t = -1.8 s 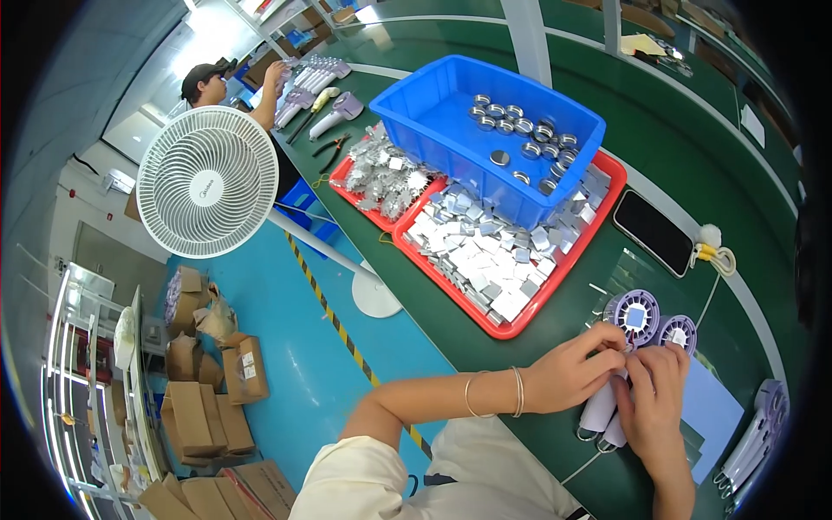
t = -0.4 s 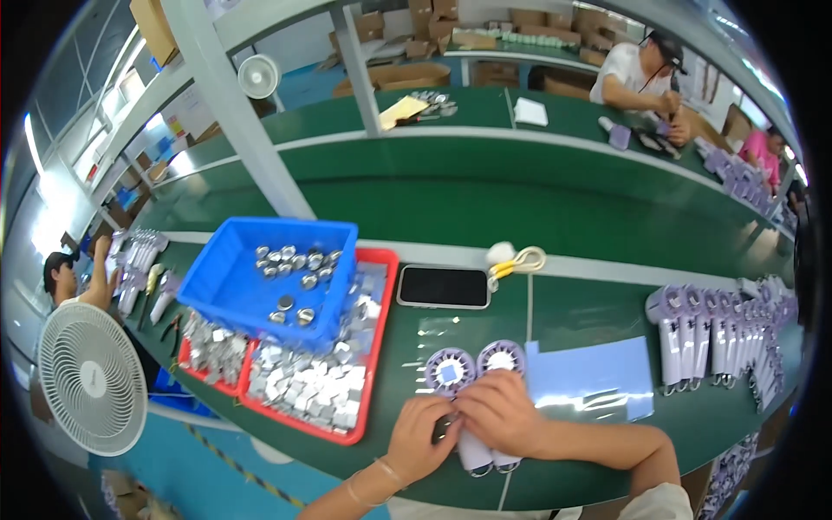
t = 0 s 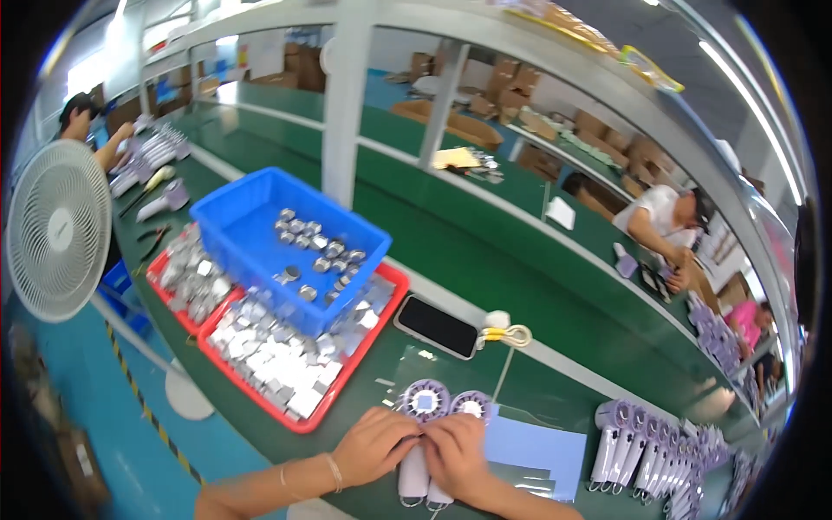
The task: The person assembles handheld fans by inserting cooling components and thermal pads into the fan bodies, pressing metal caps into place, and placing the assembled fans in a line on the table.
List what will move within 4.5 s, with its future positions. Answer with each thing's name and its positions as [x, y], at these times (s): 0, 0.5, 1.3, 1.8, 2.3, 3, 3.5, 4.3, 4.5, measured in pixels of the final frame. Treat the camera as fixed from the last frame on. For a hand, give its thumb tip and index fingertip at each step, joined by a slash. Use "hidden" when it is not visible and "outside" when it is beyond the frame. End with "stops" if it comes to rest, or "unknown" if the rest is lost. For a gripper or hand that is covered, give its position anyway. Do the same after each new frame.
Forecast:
left hand: [412, 443]/[414, 431] [424, 439]/[425, 424] [434, 448]/[430, 427] [433, 448]/[433, 437] [433, 454]/[439, 442] [426, 451]/[438, 440] [425, 452]/[437, 440] [431, 454]/[441, 440] [432, 453]/[441, 440]
right hand: [425, 443]/[423, 428] [440, 440]/[437, 427] [435, 445]/[442, 432] [437, 447]/[446, 434] [438, 447]/[444, 428] stops

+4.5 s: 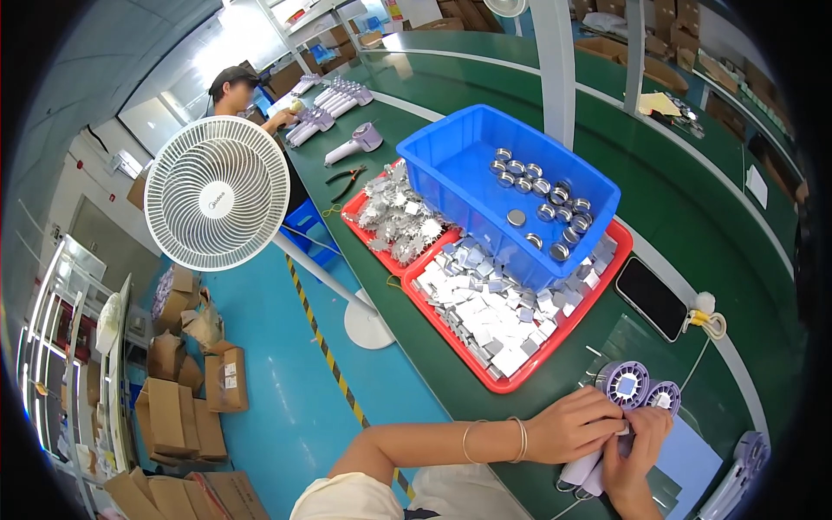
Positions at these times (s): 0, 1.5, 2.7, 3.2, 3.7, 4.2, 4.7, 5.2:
lavender handheld fan: [603, 424] [603, 424] [607, 426] [606, 430] [600, 427] [568, 423] stops
lavender handheld fan: [633, 437] [633, 437] [633, 437] [633, 437] [640, 438] [611, 441] [610, 435] [616, 438]
white square cooling chip: [623, 428] [627, 401] [626, 393] [628, 397] [604, 387] stops
left hand: [602, 437]/[617, 426] [605, 419]/[634, 346] [602, 417]/[628, 364] [602, 419]/[629, 364] [593, 422]/[622, 354] [569, 497]/[598, 481] [570, 489]/[599, 473] [573, 488]/[601, 473]
right hand: [613, 434]/[627, 416] [625, 420]/[637, 394] [625, 399]/[638, 403] [622, 399]/[640, 403] [629, 440]/[680, 392] [694, 458]/[710, 440] [658, 420]/[674, 404] [674, 409]/[678, 405]

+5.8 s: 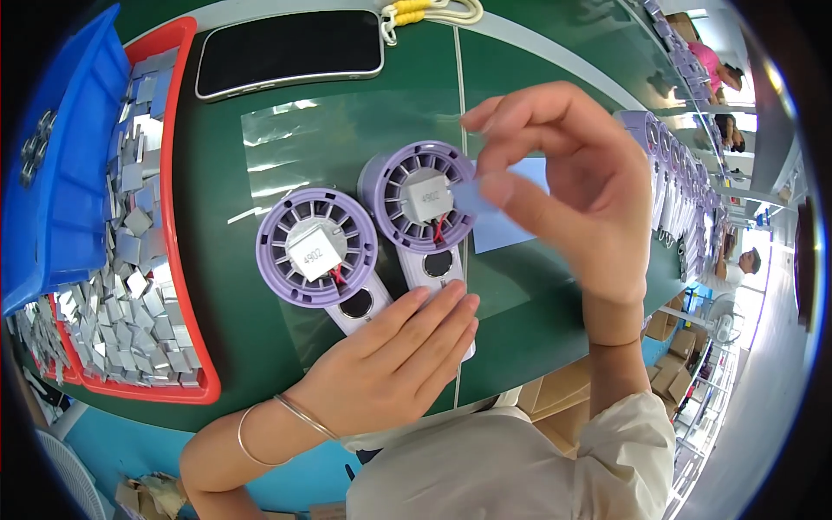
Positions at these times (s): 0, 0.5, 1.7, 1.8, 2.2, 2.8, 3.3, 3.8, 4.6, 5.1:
lavender handheld fan: [354, 300] [360, 304] [353, 304] [383, 295] [414, 246] [406, 238] [394, 242] [353, 306] stops
lavender handheld fan: [437, 260] [447, 263] [438, 261] [462, 252] [476, 216] [468, 210] [455, 215] [427, 260] [437, 262] [437, 262]
small blue thermal pad: [473, 196] [424, 200] stops
small blue thermal pad: hidden hidden hidden hidden hidden hidden hidden [538, 312] [309, 241] [300, 268]
left hand: [449, 361]/[457, 318] [449, 360]/[459, 322] [450, 364]/[457, 319] [458, 358]/[465, 315] [470, 335]/[483, 294] [473, 335]/[481, 283] [462, 337]/[470, 288] [443, 344]/[450, 284] [327, 248]/[310, 201] [328, 299]/[257, 173]
right hand: [488, 192]/[487, 135] [449, 199]/[453, 138] [503, 185]/[503, 134] [496, 203]/[489, 149] [513, 180]/[506, 145] [513, 168]/[506, 154] [523, 182]/[524, 171] [522, 275]/[536, 263] [425, 214]/[418, 155] [393, 251]/[383, 219]

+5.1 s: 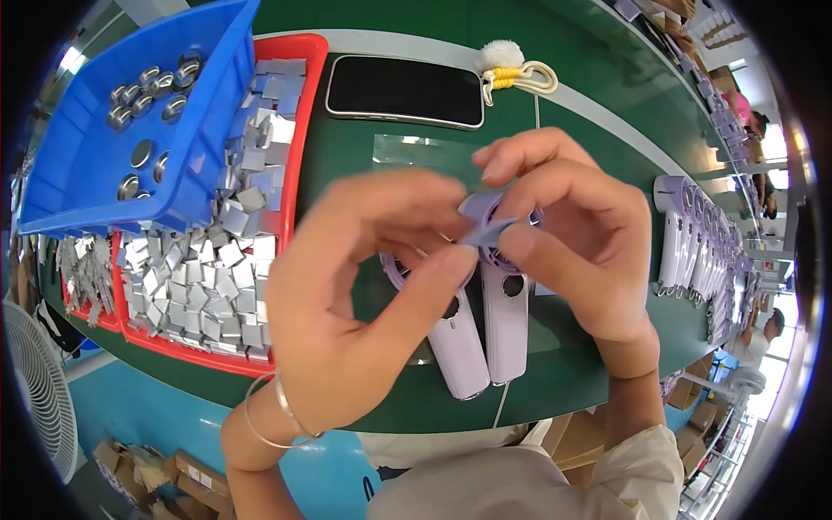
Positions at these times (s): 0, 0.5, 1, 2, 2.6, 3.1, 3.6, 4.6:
lavender handheld fan: [447, 308] [445, 299] [444, 295] [444, 295] [445, 291] [446, 306] stops
small blue thermal pad: [486, 234] [438, 274] [433, 260] [433, 256] [436, 249] [436, 257] stops
left hand: [460, 277]/[434, 178] [441, 303]/[433, 202] [439, 299]/[435, 184] [440, 297]/[431, 185] [445, 299]/[428, 184] [392, 315]/[342, 199] [300, 430]/[305, 461] [201, 122]/[218, 90]
right hand: [502, 256]/[503, 230] [476, 289]/[479, 273] [472, 271]/[478, 260] [467, 272]/[479, 259] [484, 256]/[500, 235] [580, 232]/[595, 209] [629, 341]/[634, 351] [622, 339]/[626, 360]

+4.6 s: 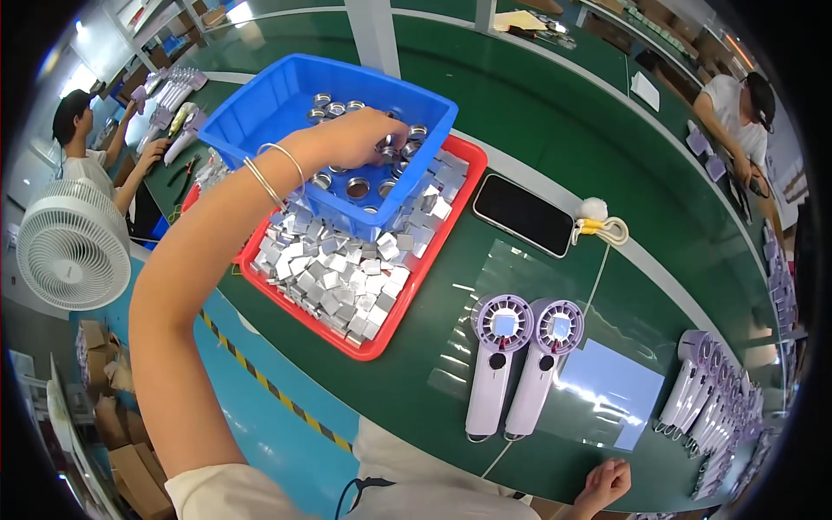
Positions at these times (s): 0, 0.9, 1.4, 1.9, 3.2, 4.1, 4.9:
round metal cap: hidden [543, 445] [578, 335] [559, 333] [567, 315] stops
round metal cap: hidden hidden hidden hidden [518, 399] [507, 329] [516, 326]
left hand: [375, 164]/[396, 147] [507, 456]/[521, 448] [527, 429]/[550, 418] [550, 427]/[556, 419] [525, 405]/[524, 405] [508, 361]/[504, 295] [504, 353]/[499, 283]
right hand: [611, 460]/[608, 480] [532, 460]/[537, 447] [575, 356]/[582, 328] [560, 353]/[568, 326] [532, 415]/[546, 392] [516, 347]/[510, 315] [493, 396]/[555, 354]

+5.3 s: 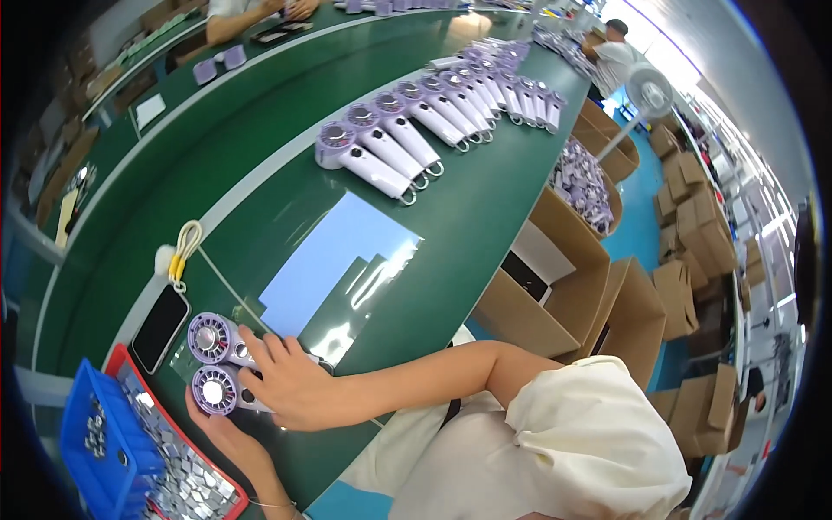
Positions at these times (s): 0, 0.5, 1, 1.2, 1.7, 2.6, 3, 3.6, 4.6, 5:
lavender handheld fan: [250, 394] [464, 186] [499, 139] [490, 135] stops
lavender handheld fan: [247, 351] [492, 179] [523, 149] [515, 145] stops
lavender handheld fan: [449, 62] [449, 62] [449, 62] [449, 62] [439, 72] [442, 62] [444, 64] [402, 56] [255, 458] [267, 475]
lavender handheld fan: hidden hidden hidden hidden hidden hidden [463, 60] [420, 50] [250, 355] [274, 378]
left hand: [208, 411]/[191, 386] [215, 406]/[196, 388] [229, 409]/[212, 396] [230, 412]/[213, 401] [230, 422]/[213, 410] [231, 407]/[209, 403] [230, 416]/[210, 411] [233, 432]/[222, 426] [295, 495]/[247, 451] [258, 497]/[268, 462]
right hand: [281, 404]/[254, 370] [450, 218]/[470, 174] [483, 135]/[515, 143] [477, 132]/[508, 127] [438, 71]/[434, 62] [447, 74]/[446, 69] [447, 77]/[446, 73] [404, 71]/[404, 57] [282, 372]/[231, 369] [299, 374]/[284, 397]

